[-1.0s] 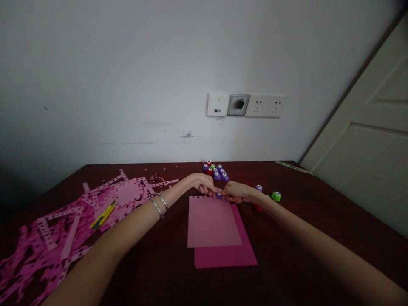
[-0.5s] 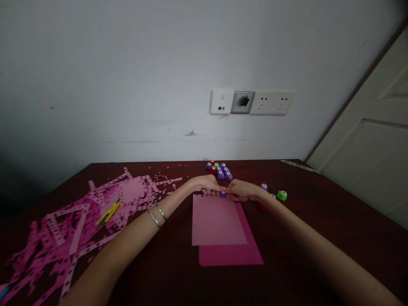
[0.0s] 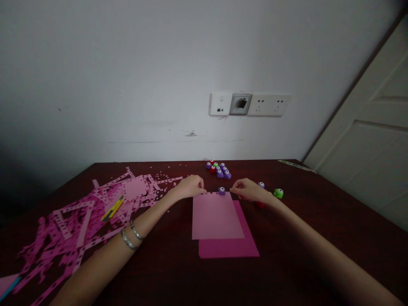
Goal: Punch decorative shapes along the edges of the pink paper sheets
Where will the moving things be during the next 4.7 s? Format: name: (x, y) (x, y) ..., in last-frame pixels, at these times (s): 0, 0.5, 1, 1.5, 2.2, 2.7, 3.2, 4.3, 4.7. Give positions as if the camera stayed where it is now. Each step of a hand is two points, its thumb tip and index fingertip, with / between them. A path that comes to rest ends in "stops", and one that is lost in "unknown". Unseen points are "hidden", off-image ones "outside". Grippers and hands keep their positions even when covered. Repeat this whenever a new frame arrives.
light pink paper sheet: (215, 214) (216, 215) (219, 224) stops
purple craft punch: (221, 191) (221, 191) (221, 191) (221, 191) (225, 186) (254, 172) (255, 177) stops
red craft punch: (213, 170) (213, 170) (213, 170) (213, 170) (213, 170) (213, 170) (213, 170) (212, 169) (218, 180)
left hand: (205, 192)/(202, 192) (198, 195)/(198, 196) (201, 200)/(201, 201) (202, 199)/(201, 200) (201, 195)/(200, 196) (201, 194)/(199, 197) (202, 190)/(201, 191) (214, 172)/(214, 172) (218, 182)/(218, 182)
right hand: (229, 190)/(235, 195) (229, 195)/(232, 200) (232, 200)/(239, 205) (229, 195)/(228, 191) (226, 188)/(229, 188) (253, 173)/(256, 174) (254, 174)/(257, 175) (231, 185)/(235, 190) (232, 184)/(237, 190)

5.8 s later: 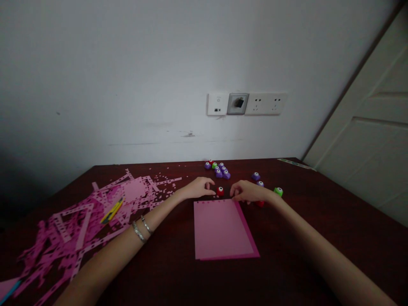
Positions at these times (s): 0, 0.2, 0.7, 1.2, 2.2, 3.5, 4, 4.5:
light pink paper sheet: (221, 227) (221, 227) (221, 227) (221, 228) (219, 224) (211, 221) stops
left hand: (216, 194)/(216, 187) (219, 195)/(219, 191) (222, 195)/(221, 192) (203, 208)/(201, 203) (206, 202)/(205, 201) (204, 197)/(197, 201) stops

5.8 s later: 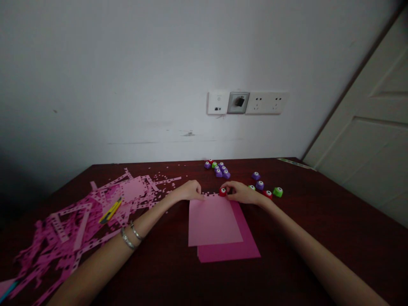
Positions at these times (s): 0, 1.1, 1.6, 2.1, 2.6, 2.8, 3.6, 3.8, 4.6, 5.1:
red craft punch: (222, 192) (223, 193) (223, 194) (222, 195) (222, 193) (223, 193) (223, 191) (229, 186) (238, 182) (239, 182)
left hand: (204, 198)/(197, 199) (227, 189)/(219, 193) (224, 195)/(218, 196) (225, 197)/(217, 196) (227, 189)/(218, 194) (220, 191)/(214, 196) (224, 231)/(222, 214) (224, 230)/(223, 215) (225, 230)/(223, 214) (239, 262)/(226, 220)
right hand: (228, 197)/(221, 191) (222, 190)/(232, 195) (225, 194)/(229, 197) (226, 195)/(231, 197) (222, 191)/(233, 194) (225, 185)/(232, 191) (226, 194)/(222, 191) (231, 188)/(228, 185) (237, 179)/(236, 174) (240, 211)/(239, 212)

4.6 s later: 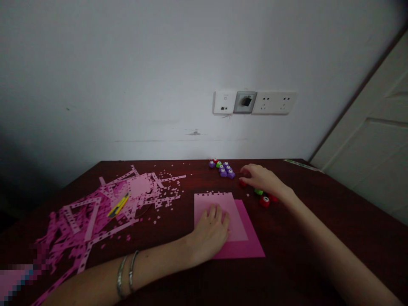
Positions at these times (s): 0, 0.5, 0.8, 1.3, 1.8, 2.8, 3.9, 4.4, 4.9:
light pink paper sheet: (218, 216) (220, 221) stops
left hand: (229, 229)/(227, 213) (243, 260)/(231, 219) (241, 260)/(232, 223) (233, 250)/(229, 222) (214, 213)/(211, 202) (203, 191)/(203, 191) (218, 177)/(218, 173) (225, 177)/(227, 172) (224, 177)/(224, 174)
right hand: (241, 179)/(241, 174) (245, 211)/(243, 212) (243, 215)/(239, 212) (238, 210)/(234, 209) (239, 215)/(233, 206) (231, 177)/(233, 174) (234, 175)/(227, 171) (230, 181)/(221, 174) (228, 180)/(224, 176)

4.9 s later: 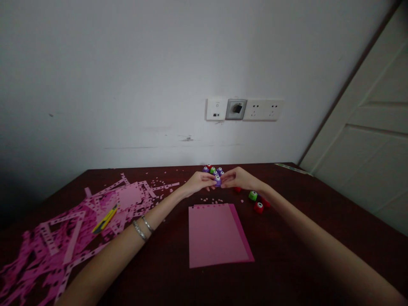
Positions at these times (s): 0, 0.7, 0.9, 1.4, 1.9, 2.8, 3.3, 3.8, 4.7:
light pink paper sheet: (215, 233) (215, 233) (215, 233) (215, 233) (215, 233) (216, 234) (216, 234) (220, 227) (227, 230)
purple craft punch: (218, 181) (217, 191) (216, 195) stops
left hand: (218, 184)/(218, 180) (216, 193)/(216, 191) (216, 197)/(216, 195) (217, 201)/(216, 197) (206, 211)/(204, 205) (195, 214)/(193, 209) (194, 212)/(191, 211) (196, 212)/(192, 213) (209, 202)/(209, 200)
right hand: (222, 188)/(218, 183) (220, 194)/(216, 191) (220, 198)/(216, 196) (221, 199)/(216, 196) (232, 206)/(230, 207) (235, 229)/(232, 227) (235, 231)/(232, 227) (237, 215)/(236, 215) (233, 202)/(231, 206)

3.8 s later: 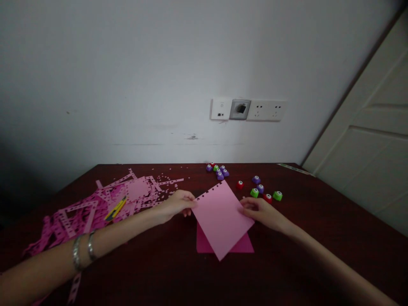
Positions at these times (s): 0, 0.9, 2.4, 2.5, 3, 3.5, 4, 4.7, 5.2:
light pink paper sheet: (222, 218) (229, 223) (237, 222) stops
left hand: (200, 204)/(196, 205) (212, 197)/(212, 195) stops
right hand: (239, 208)/(238, 209) (235, 198)/(232, 202) (239, 197)/(236, 201) (239, 196)/(236, 201) (239, 196)/(236, 200) (239, 196)/(235, 200) (236, 194)/(231, 193) (228, 200)/(219, 190) (227, 198)/(222, 190)

